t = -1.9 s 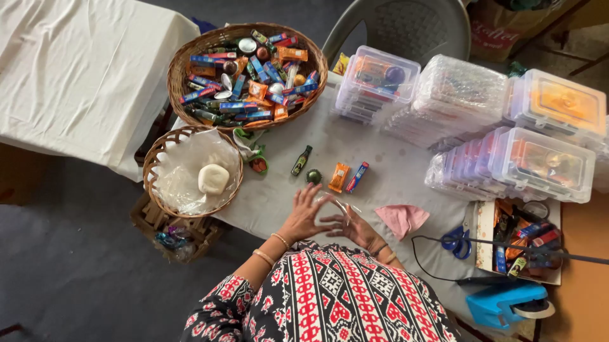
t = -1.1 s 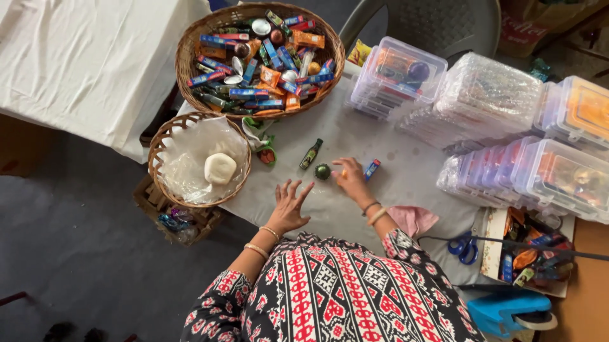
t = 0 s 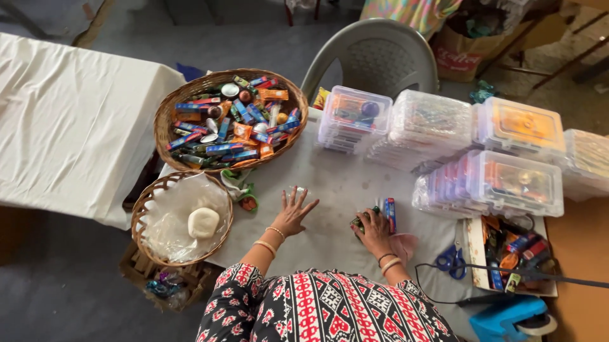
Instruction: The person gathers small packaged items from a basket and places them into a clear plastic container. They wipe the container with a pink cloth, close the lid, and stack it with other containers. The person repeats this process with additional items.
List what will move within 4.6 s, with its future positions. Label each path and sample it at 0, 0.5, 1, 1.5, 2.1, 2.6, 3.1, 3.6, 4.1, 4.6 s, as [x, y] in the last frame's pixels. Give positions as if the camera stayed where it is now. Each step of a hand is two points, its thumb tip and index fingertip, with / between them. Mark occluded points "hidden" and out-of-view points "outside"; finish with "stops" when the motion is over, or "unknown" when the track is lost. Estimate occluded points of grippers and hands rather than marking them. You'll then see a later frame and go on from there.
small green bottle-shaped candy: [367, 214] [366, 221] [362, 221] [345, 231] [338, 232] [344, 235] [342, 231] [336, 227] [318, 205] [317, 199]
small clear plastic bag: [299, 198] [314, 214] [313, 219] [323, 211] [329, 214] [326, 214] [333, 210] [337, 207] [325, 197] [324, 195]
left hand: [304, 230]/[318, 199] [321, 229]/[335, 225] [330, 233]/[330, 224] [331, 219]/[330, 216] [338, 225]/[337, 223] [334, 223]/[334, 222] [335, 225]/[335, 223] [338, 232]/[340, 221] [321, 233]/[322, 212] [318, 228]/[317, 209]
right hand: [352, 227]/[357, 214] [373, 228]/[372, 218] [364, 225]/[367, 220] [350, 231]/[349, 226] [343, 224]/[336, 230] [352, 227]/[351, 229] [348, 226]/[349, 227] [340, 230]/[339, 219] [334, 221]/[331, 208] [336, 217]/[335, 205]

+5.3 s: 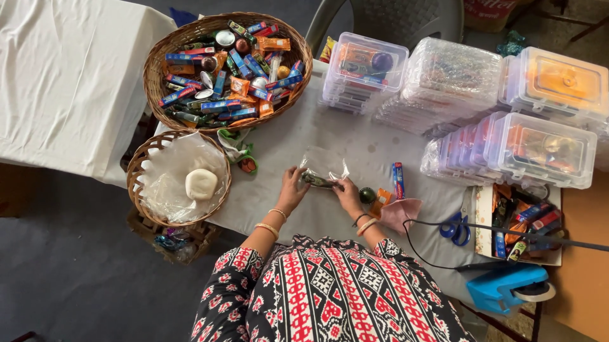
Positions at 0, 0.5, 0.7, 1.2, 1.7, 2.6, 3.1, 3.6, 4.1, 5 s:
orange candy packet: [381, 201] [381, 201] [381, 201] [381, 201] [381, 201] [381, 201] [381, 200] [381, 202] [375, 170] [353, 175]
blue and red candy bar: [399, 180] [399, 180] [399, 180] [398, 173] [352, 182] [315, 173] stops
left hand: [310, 185]/[306, 168] [308, 187]/[304, 166] [308, 187]/[302, 166] [304, 188]/[297, 163] [303, 199]/[295, 168] [302, 203]/[294, 170] stops
right hand: [331, 187]/[330, 179] [337, 191]/[338, 180] [377, 190]/[381, 182] [398, 186]/[405, 180] [360, 191]/[362, 179] [346, 180]/[348, 170] [383, 196]/[389, 187] [378, 200]/[385, 191] [382, 179]/[379, 174] [362, 178]/[369, 168]

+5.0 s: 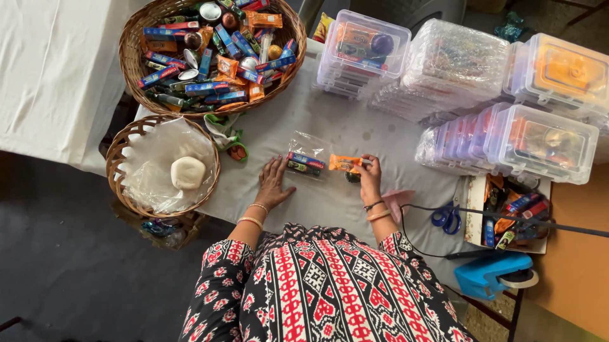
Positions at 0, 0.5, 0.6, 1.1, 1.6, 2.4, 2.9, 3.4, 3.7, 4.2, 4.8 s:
round dark green candy: [352, 176] [352, 176] [352, 176] [352, 176] [341, 168] [327, 152] [317, 149] stops
orange candy packet: [345, 163] [321, 151] [317, 150] [304, 143] stops
right hand: [355, 164]/[363, 154] [336, 153]/[342, 146] [340, 148]/[340, 143] [345, 153]/[349, 144] [336, 174]/[346, 158] [328, 158]/[342, 143] [331, 154]/[340, 144] [317, 155]/[338, 136] [318, 153]/[334, 137] [336, 161]/[349, 148] [359, 236]/[360, 221]

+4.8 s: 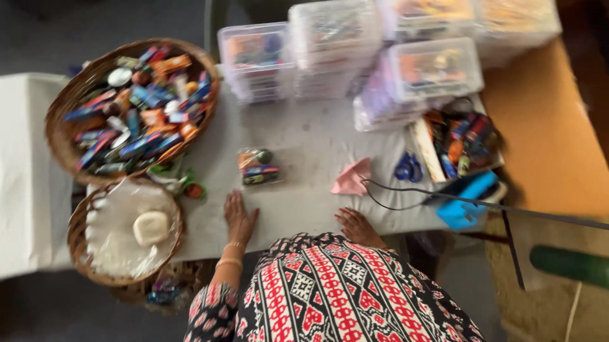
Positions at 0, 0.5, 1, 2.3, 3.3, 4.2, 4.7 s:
clear plastic container with hinged lid: hidden hidden hidden hidden [563, 100] [601, 87] outside
left hand: [258, 209]/[237, 190] [258, 228]/[247, 206] [259, 239]/[250, 211] [265, 234]/[254, 210] [289, 232]/[287, 194] [298, 234]/[295, 197] [307, 216]/[306, 188]
right hand: [341, 230]/[335, 215] [382, 235]/[378, 221] [531, 188]/[551, 184] [579, 169]/outside [571, 99]/[581, 94] outside outside

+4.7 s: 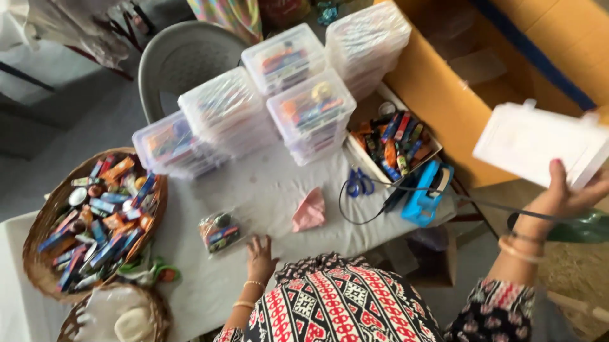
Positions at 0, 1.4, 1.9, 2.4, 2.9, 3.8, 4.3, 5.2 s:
pink cloth: [309, 211] [309, 211] [328, 202] [267, 223] [267, 222] [286, 219] [300, 208] [292, 217]
clear plastic container with hinged lid: [540, 144] [281, 241] [272, 236] [280, 230] [281, 236] [274, 210] [280, 214] [279, 226]
left hand: [278, 260]/[267, 234] [249, 243]/[259, 226] [258, 257]/[237, 235] [275, 249]/[257, 225] [278, 247]/[265, 226] [283, 246]/[259, 225] [282, 250]/[263, 229] [272, 257]/[255, 231]
right hand: [556, 166]/[600, 159] [296, 251]/[290, 228] [327, 206]/[326, 199] [272, 239]/[264, 226] [266, 237]/[254, 223] [290, 208]/[279, 209] [310, 200]/[300, 198] [310, 209]/[295, 198]

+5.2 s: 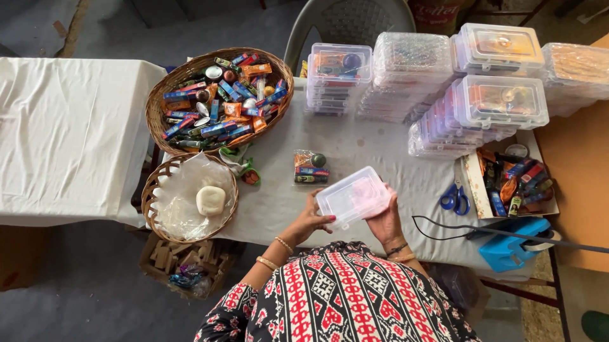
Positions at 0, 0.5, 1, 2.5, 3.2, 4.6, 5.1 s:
pink cloth: [369, 196] [368, 201] [363, 201] [352, 222] [392, 200] [375, 206] [375, 206]
clear plastic container with hinged lid: [353, 197] [354, 201] [342, 201] [340, 218] [340, 221] [356, 177] [355, 173]
left hand: [333, 218]/[323, 189] [344, 235]/[337, 195] [308, 194]/[323, 194] [319, 201]/[327, 204] [318, 207]/[326, 208] [300, 217]/[293, 210] [309, 184]/[306, 169]
right hand: [396, 196]/[380, 181] [376, 194]/[376, 180] [380, 198]/[361, 188] [349, 224]/[349, 220] [382, 207]/[390, 193] [381, 163]/[379, 163] [369, 182]/[383, 165]

